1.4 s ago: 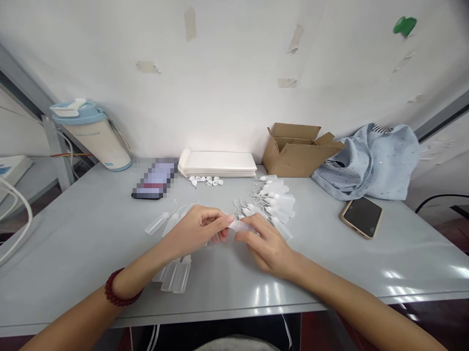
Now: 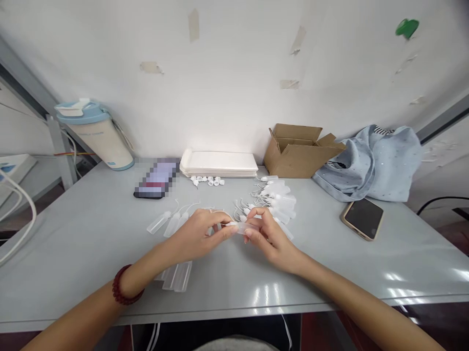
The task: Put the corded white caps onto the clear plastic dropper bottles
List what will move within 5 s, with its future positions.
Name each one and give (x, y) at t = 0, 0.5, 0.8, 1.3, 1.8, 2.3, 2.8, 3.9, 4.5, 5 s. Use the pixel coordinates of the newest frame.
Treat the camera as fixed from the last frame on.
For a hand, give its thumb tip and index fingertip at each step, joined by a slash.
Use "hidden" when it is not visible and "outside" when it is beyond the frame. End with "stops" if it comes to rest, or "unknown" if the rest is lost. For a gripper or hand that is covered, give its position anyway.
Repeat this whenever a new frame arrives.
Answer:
clear dropper bottle with white cap: (240, 227) (242, 230) (243, 229) (242, 232) (242, 230) (263, 214) hidden hidden hidden hidden
clear dropper bottle with cord: hidden hidden hidden hidden hidden (207, 228) (207, 228) (207, 228) (215, 224) (235, 216)
small white cap: hidden hidden hidden hidden hidden hidden hidden hidden (204, 194) (214, 201)
left hand: (235, 228)/(233, 236) (237, 226)/(228, 242) (238, 226)/(233, 237) (239, 227)/(226, 246) (239, 230)/(232, 237) (200, 189)/(203, 192) (191, 187)/(202, 187) unknown
right hand: (247, 229)/(247, 223) (248, 229)/(247, 225) (248, 224)/(248, 224) (247, 230)/(251, 234) (246, 221)/(254, 227) (259, 213)/(262, 219) (264, 205)/(271, 214) (227, 242)/(217, 232) (213, 240)/(216, 238) (237, 226)/(233, 229)

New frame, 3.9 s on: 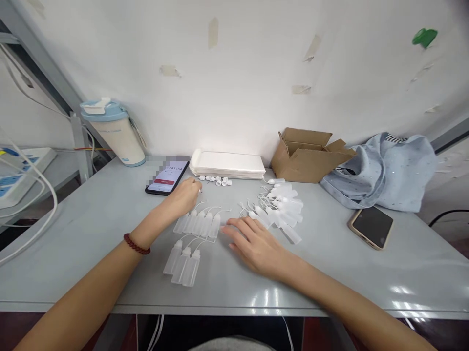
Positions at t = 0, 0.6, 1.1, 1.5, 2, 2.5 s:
clear dropper bottle with cord: (215, 226) (222, 223) (242, 216) stops
small white cap: hidden (212, 193) (223, 200) (232, 204) (235, 212) (236, 213)
right hand: (234, 242)/(224, 231) (220, 238)/(222, 237) (245, 226)/(241, 229) (250, 218)/(256, 216) (250, 214)/(248, 216) (250, 208)/(247, 216)

